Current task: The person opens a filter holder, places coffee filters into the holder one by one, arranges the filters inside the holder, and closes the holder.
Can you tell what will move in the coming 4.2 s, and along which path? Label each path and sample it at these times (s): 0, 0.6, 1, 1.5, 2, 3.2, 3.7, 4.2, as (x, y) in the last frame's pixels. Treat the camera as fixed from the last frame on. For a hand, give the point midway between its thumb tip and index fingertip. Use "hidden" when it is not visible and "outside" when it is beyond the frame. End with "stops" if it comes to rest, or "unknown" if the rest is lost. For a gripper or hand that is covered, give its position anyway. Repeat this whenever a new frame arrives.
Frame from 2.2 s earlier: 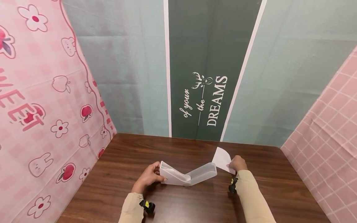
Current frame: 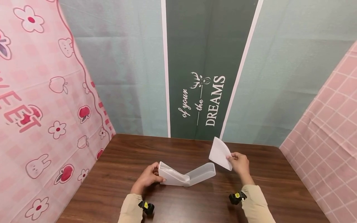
white paper coffee filter: (220, 154) (220, 154) (220, 154) (217, 154) (213, 154) (208, 151) (199, 154) (193, 157)
right hand: (234, 158) (234, 159) (234, 159) (232, 159) (227, 159) (222, 156) (213, 158) (207, 160)

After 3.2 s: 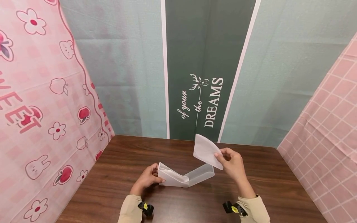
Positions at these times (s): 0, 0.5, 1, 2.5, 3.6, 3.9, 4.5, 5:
white paper coffee filter: (206, 151) (198, 155) (192, 158) (180, 163) (180, 164) (181, 164) (177, 163) (174, 167)
right hand: (221, 156) (212, 158) (206, 161) (193, 166) (193, 168) (194, 167) (190, 166) (187, 168)

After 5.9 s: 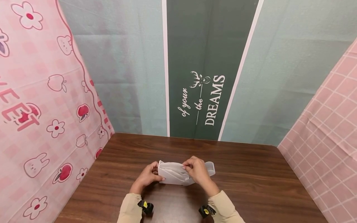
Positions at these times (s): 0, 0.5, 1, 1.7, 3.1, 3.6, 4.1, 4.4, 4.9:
right hand: (186, 169) (187, 169) (186, 171) (185, 174) (185, 181) (186, 179) (194, 175) (199, 172) (203, 170)

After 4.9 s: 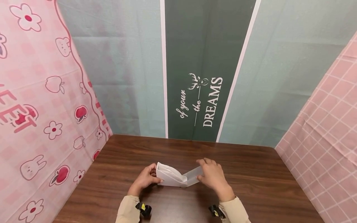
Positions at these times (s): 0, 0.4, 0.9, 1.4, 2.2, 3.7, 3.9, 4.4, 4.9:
translucent plastic filter holder with hinged lid: (178, 179) (178, 179) (178, 179) (179, 178) (178, 178) (175, 175) (175, 175) stops
right hand: (201, 171) (203, 170) (207, 174) (208, 177) (203, 176) (193, 172) (191, 172) (187, 173) (183, 173)

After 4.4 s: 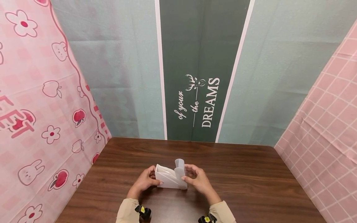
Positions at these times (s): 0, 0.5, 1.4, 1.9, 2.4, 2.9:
right hand: (186, 175) (182, 174) (178, 175) (177, 175) (174, 175) unknown

